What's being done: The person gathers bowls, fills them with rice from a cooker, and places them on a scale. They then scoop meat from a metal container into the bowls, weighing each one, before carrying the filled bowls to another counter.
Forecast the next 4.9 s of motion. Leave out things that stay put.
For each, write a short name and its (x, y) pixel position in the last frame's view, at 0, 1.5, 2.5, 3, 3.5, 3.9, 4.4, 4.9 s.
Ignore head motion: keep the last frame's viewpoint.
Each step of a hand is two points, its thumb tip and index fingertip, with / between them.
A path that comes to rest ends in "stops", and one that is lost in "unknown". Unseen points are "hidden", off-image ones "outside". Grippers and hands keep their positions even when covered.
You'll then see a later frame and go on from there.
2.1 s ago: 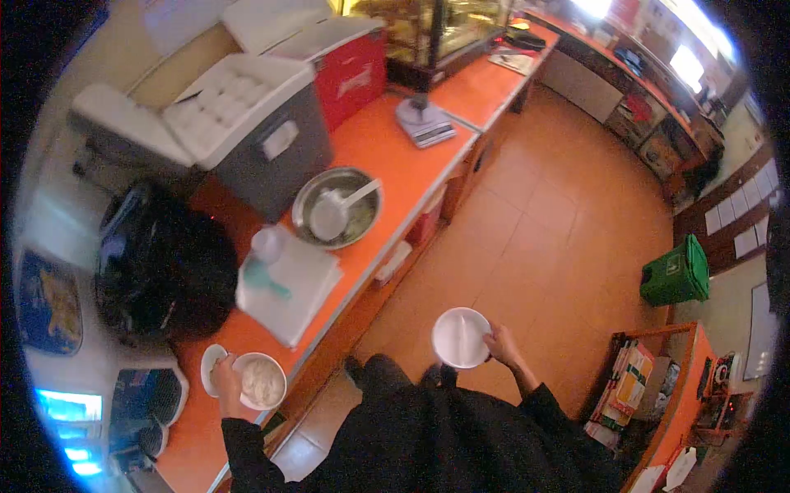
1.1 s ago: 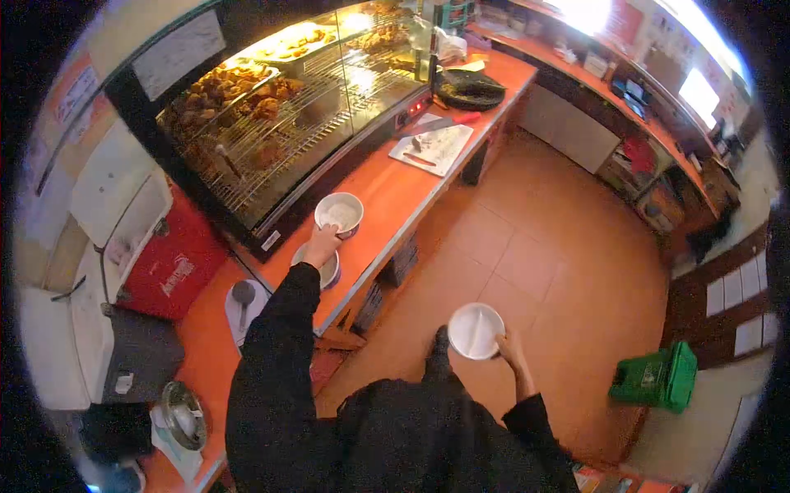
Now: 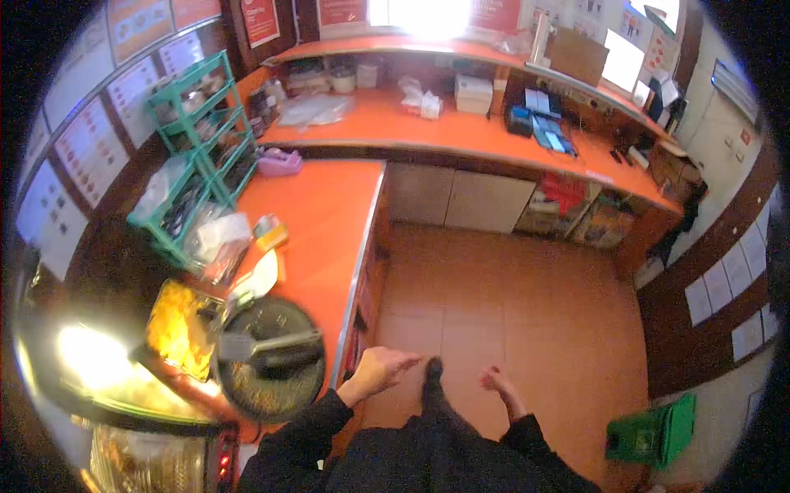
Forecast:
large stack of white divided trays: (342, 81) (342, 81) (336, 87) (344, 88) (364, 102) (383, 109) (391, 129) (386, 122)
left hand: (411, 366)/(415, 358) (327, 87)/(328, 85) (328, 87)/(324, 86) (336, 88)/(331, 89) (358, 99)/(355, 100) (373, 109)/(374, 112) (377, 125)/(380, 128) (364, 124)/(369, 126)
right hand: (481, 369)/(482, 371) (344, 71)/(347, 65) (349, 79)/(350, 73) (350, 77)/(349, 72) (369, 91)/(367, 99) (378, 104)/(366, 103) unknown

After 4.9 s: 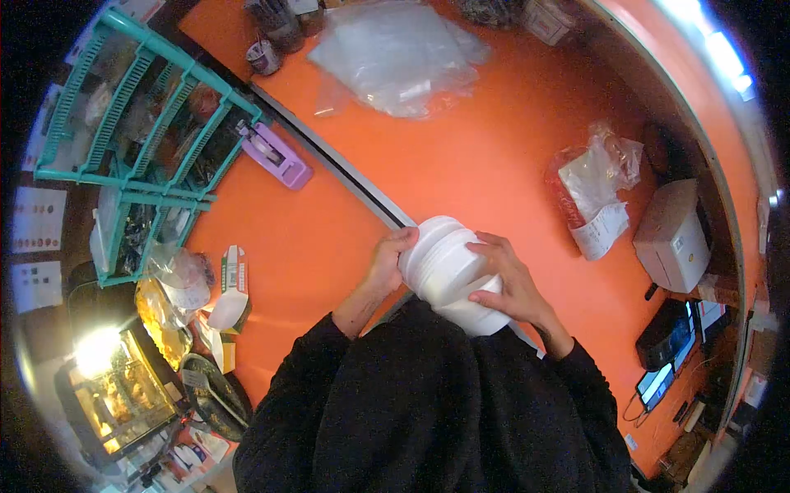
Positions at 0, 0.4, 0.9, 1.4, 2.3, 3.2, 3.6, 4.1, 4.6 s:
large stack of white divided trays: (454, 276) (468, 273) (497, 266) (506, 252) (505, 242) (552, 98) hidden hidden hidden
small stack of white divided trays: hidden (426, 212) (444, 182) (447, 162) (313, 118) (373, 145) (404, 165) (385, 260) (356, 273)
small stack of white divided trays: hidden hidden hidden hidden (650, 235) (368, 219) (397, 253) (374, 367) (391, 346)
left hand: (415, 229)/(424, 235) (398, 194)/(410, 199) (395, 163)/(416, 156) (393, 142)/(419, 131) (286, 121)/(320, 103) (344, 164)/(351, 149) (369, 195)/(378, 184) (332, 313)/(349, 293) (345, 314)/(344, 295)
right hand: (470, 300)/(475, 241) (474, 288)/(487, 249) (509, 325)/(524, 292) (520, 293)/(523, 273) (684, 244)/(668, 216) (536, 115)/(537, 108) (483, 94)/(479, 87) (441, 244)/(403, 221) (582, 91)/(591, 95)

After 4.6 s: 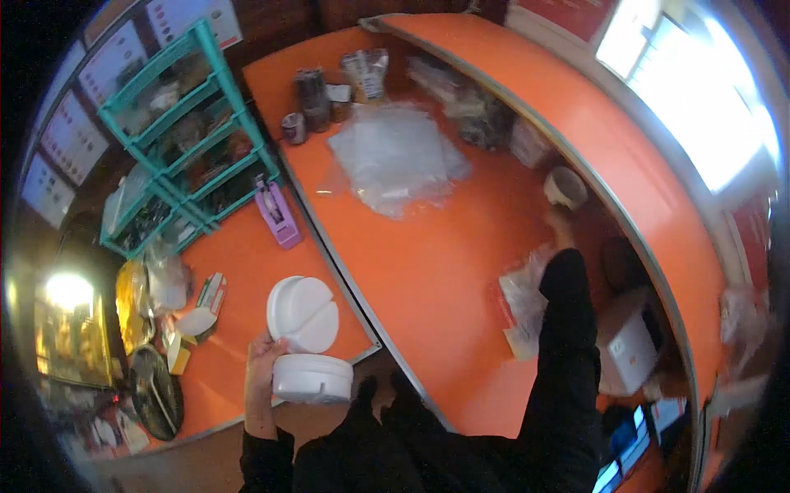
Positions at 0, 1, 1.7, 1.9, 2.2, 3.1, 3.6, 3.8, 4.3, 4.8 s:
small stack of white divided trays: (302, 314) outside hidden hidden hidden hidden hidden hidden hidden hidden
small stack of white divided trays: (312, 378) outside hidden hidden hidden hidden hidden hidden hidden hidden
left hand: (285, 340)/(289, 329) outside unknown
right hand: (540, 210)/(549, 214) outside unknown

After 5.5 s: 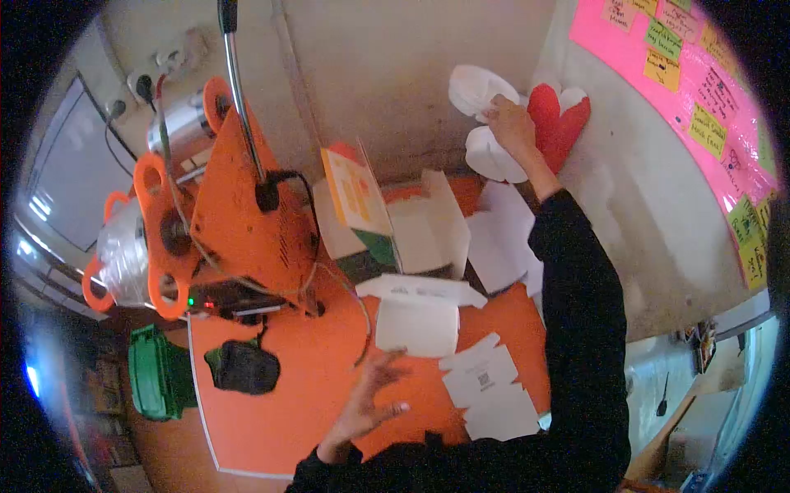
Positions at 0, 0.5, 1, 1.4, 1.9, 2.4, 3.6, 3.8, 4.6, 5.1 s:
small stack of white divided trays: (483, 92) (507, 99) (512, 100) (512, 100) hidden hidden hidden hidden hidden hidden
small stack of white divided trays: (496, 155) (503, 139) (446, 177) (382, 414) outside outside hidden hidden outside (484, 427)
left hand: (411, 407)/(393, 352) (413, 384)/(414, 351) (410, 372)/(389, 318) (400, 474)/(405, 400) outside unknown
right hand: (491, 114)/(497, 107) (511, 98)/(514, 99) (457, 122)/(466, 127) outside/(389, 473) outside unknown

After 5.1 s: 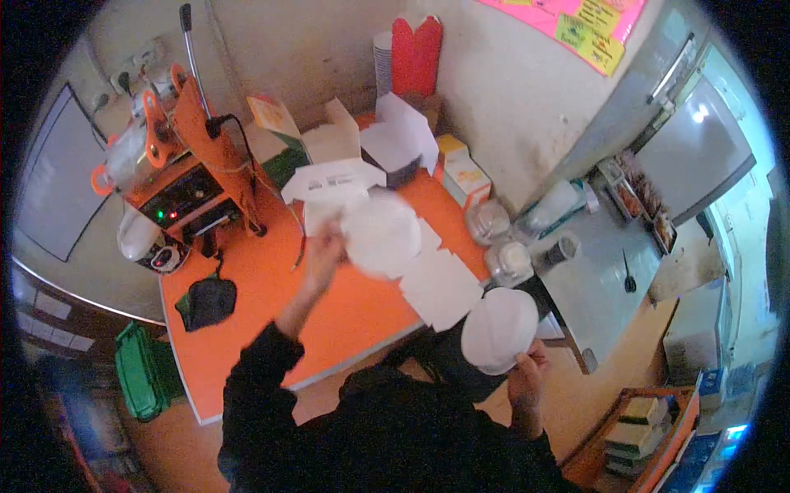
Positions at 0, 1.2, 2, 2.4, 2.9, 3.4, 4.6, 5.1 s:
white divided tray: (499, 333) (533, 359) outside outside hidden hidden hidden hidden
left hand: (346, 237)/(341, 218) (525, 206)/(533, 190) outside outside unknown
right hand: (514, 356)/(520, 357) (516, 371)/(513, 371) outside outside unknown

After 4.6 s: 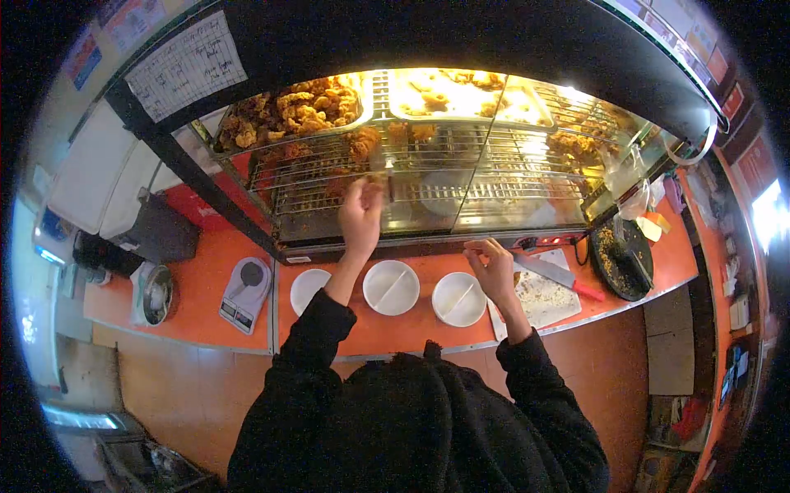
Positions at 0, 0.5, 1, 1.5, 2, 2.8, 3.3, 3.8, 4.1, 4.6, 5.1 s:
sliding glass warmer door: (469, 166) (532, 166) stops
square steel container of meat: (447, 189) (447, 189) (438, 182) (419, 192) (404, 201) (317, 351) (273, 335) (268, 331) (244, 332) stops
square steel lid: (447, 179) (437, 180) (428, 180) (419, 181) (401, 190) (314, 347) (274, 333) (270, 329) (246, 307) (261, 268) (271, 262)
left hand: (378, 194)/(371, 181) (435, 206)/(433, 189) (412, 161)/(412, 155) (387, 175)/(397, 177) (368, 197)/(376, 196) (298, 389)/(308, 383) (261, 357)/(268, 356) (254, 349)/(247, 353) (226, 306)/(230, 322) (233, 265)/(241, 274) (243, 284)/(232, 265)
right hand: (470, 253)/(472, 246) (465, 255)/(466, 248) (441, 293)/(444, 288) (439, 252)/(438, 238) (444, 192)/(434, 198) (355, 355)/(354, 363) (298, 352)/(306, 363) (292, 359)/(314, 369) (276, 315)/(279, 326) (286, 254)/(283, 262) (266, 304)/(272, 301)

